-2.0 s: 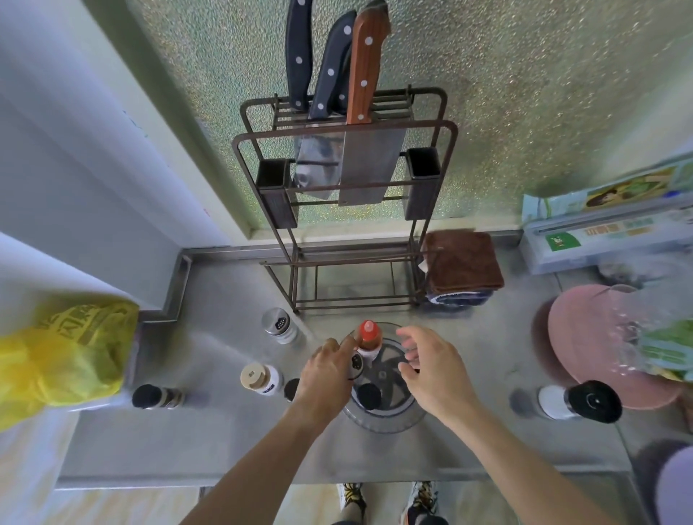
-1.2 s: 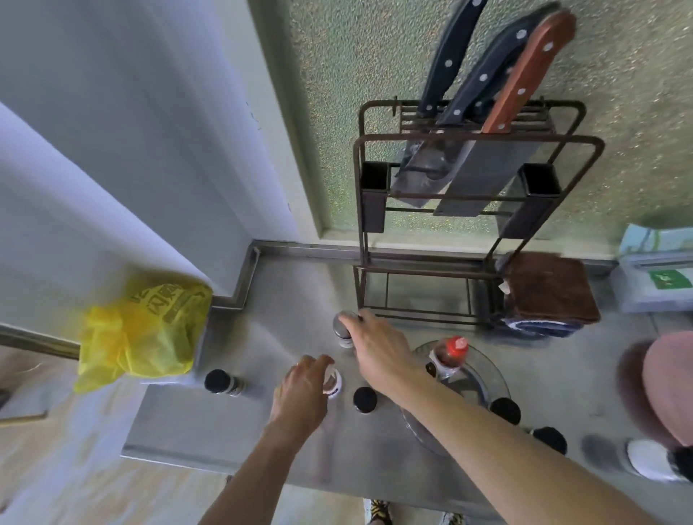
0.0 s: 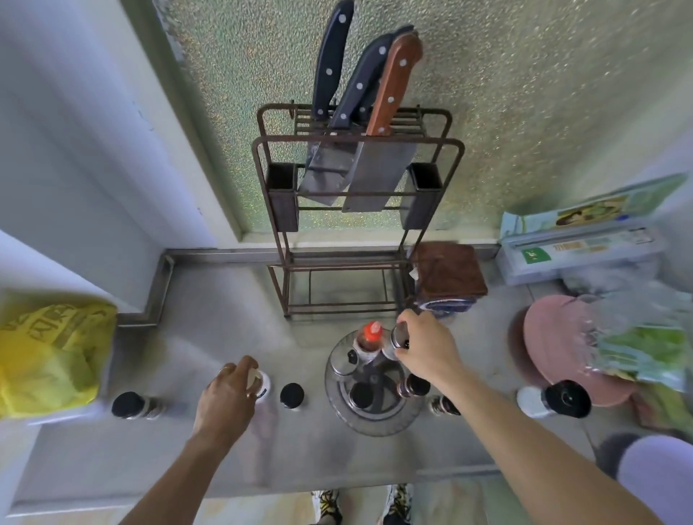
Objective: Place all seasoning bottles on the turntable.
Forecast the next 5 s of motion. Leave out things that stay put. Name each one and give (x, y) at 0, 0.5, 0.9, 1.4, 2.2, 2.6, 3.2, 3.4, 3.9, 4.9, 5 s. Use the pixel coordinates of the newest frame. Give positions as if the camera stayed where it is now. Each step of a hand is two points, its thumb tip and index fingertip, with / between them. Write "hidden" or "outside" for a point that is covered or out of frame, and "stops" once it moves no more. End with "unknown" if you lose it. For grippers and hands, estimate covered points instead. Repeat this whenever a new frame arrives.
white bottle with beige lid: (257, 384) (245, 381) (315, 398) (359, 398) (346, 389) stops
spice jar with black cap: (362, 395) (362, 395) (366, 401) (391, 422) (379, 422) (364, 415) stops
spice jar with black cap: (415, 385) (415, 385) (415, 385) (415, 385) (416, 391) (386, 414) stops
white grinder with large black top: (553, 399) (553, 399) (553, 399) (553, 399) (553, 399) (553, 399) (553, 399) (540, 396) (552, 386) (412, 378) (418, 379)
left hand: (247, 394)/(252, 373) (237, 399)/(238, 375) (316, 425)/(318, 388) (361, 411)/(358, 379) (379, 442)/(388, 406) (366, 431)/(367, 410) (441, 428)/(460, 400) (525, 416)/(534, 393) (561, 410)/(576, 375) (422, 407)/(417, 371) (425, 405)/(422, 370)
right hand: (395, 350)/(400, 323) (383, 358)/(394, 326) (365, 412)/(366, 386) (387, 437)/(392, 410) (416, 420)/(417, 381) (384, 425)/(387, 401) (499, 416)/(511, 392) (554, 413)/(571, 383) (563, 408)/(574, 379) (422, 397)/(431, 360) (438, 403)/(449, 366)

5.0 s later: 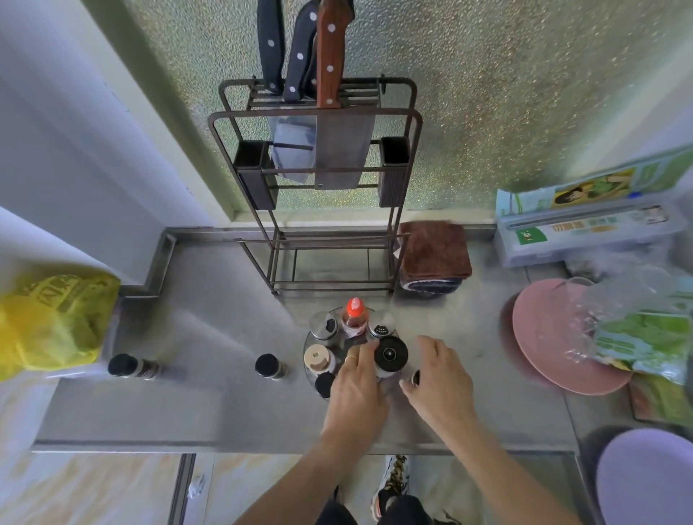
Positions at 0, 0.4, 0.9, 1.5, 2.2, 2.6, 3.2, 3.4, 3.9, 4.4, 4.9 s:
spice jar with black cap: (416, 379) (419, 387) (372, 384) (369, 376) stops
spice jar with black cap: (271, 367) (271, 367) (271, 367) (269, 367) (347, 343) (358, 341) stops
spice jar with black cap: (132, 367) (132, 367) (132, 367) (132, 367) (132, 367) (132, 367) (129, 365) (128, 365) (189, 341) (353, 359) (347, 366)
left hand: (381, 379)/(382, 345) (389, 411)/(409, 389) (351, 416)/(369, 382) (251, 388)/(258, 356) (309, 354)/(333, 330) (342, 352)/(355, 339) (128, 352)/(127, 336) (111, 360)/(105, 352) (175, 338)/(171, 333) (342, 352)/(346, 349) (347, 360)/(347, 357)
right hand: (402, 379)/(417, 344) (412, 399)/(420, 382) (372, 398)/(377, 391) (290, 385)/(287, 364) (340, 360)/(334, 331) (360, 340)/(354, 333) (153, 360)/(150, 340) (130, 362)/(124, 349) (172, 356)/(174, 332) (349, 373)/(349, 348) (343, 389)/(346, 373)

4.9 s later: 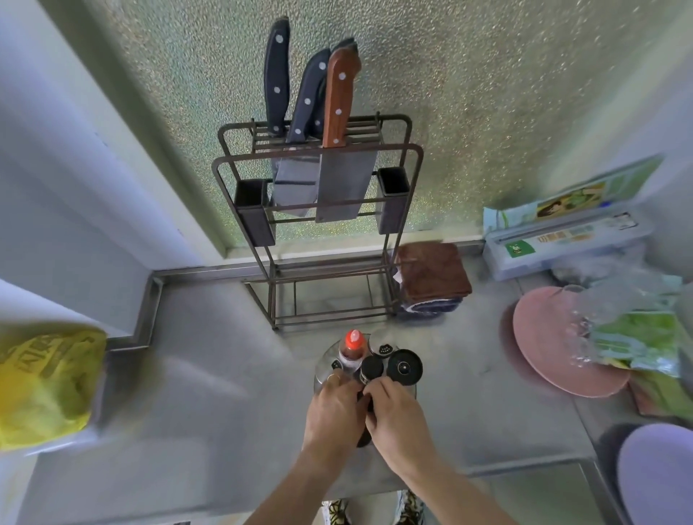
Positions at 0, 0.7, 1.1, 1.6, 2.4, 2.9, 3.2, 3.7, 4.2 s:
clear round turntable: (360, 381) (367, 387) (365, 388) (341, 393) (183, 333) (194, 323) (194, 323) (188, 330) (188, 330)
white shaker with silver lid: (383, 346) (383, 346) (383, 345) (357, 342) (195, 286) (209, 280) (209, 280) (190, 277) (190, 277)
white bottle with beige lid: (332, 404) (332, 404) (339, 404) (310, 414) (144, 350) (157, 333) (155, 333) hidden hidden
bottle with red cap: (352, 349) (352, 349) (355, 346) (325, 344) (166, 294) (182, 285) (182, 283) (162, 281) (162, 281)
glass shaker with silver lid: (328, 369) (328, 369) (331, 371) (301, 378) (142, 325) (158, 311) (158, 309) (144, 306) (144, 306)
spice jar with black cap: (353, 425) (353, 425) (359, 425) (334, 437) (158, 361) (168, 343) (166, 343) hidden hidden
spice jar with black cap: (378, 424) (378, 424) (384, 423) (361, 430) (182, 351) (189, 335) (188, 336) hidden hidden
spice jar with black cap: (390, 407) (390, 407) (398, 401) (375, 405) (195, 328) (202, 315) (202, 316) hidden hidden
white grinder with large black top: (403, 368) (403, 368) (403, 370) (380, 366) (215, 303) (225, 296) (225, 296) (209, 291) (209, 291)
spice jar with black cap: (371, 368) (371, 368) (372, 369) (345, 369) (186, 310) (198, 300) (198, 301) (180, 299) (180, 299)
spice jar with black cap: (365, 398) (369, 402) (367, 402) (342, 405) (185, 340) (194, 327) (192, 326) (183, 322) (183, 322)
left hand: (366, 393)/(366, 390) (320, 406)/(314, 370) (324, 405)/(318, 367) (295, 413)/(298, 377) (134, 363)/(141, 338) (152, 339)/(155, 314) (148, 339)/(154, 319) (159, 328)/(152, 299) (166, 327)/(162, 299)
right hand: (365, 424)/(366, 407) (419, 394)/(412, 368) (403, 396)/(403, 375) (387, 389)/(380, 367) (221, 319)/(218, 308) (228, 309)/(228, 302) (230, 311)/(234, 301) (177, 319)/(185, 285) (176, 328)/(196, 299)

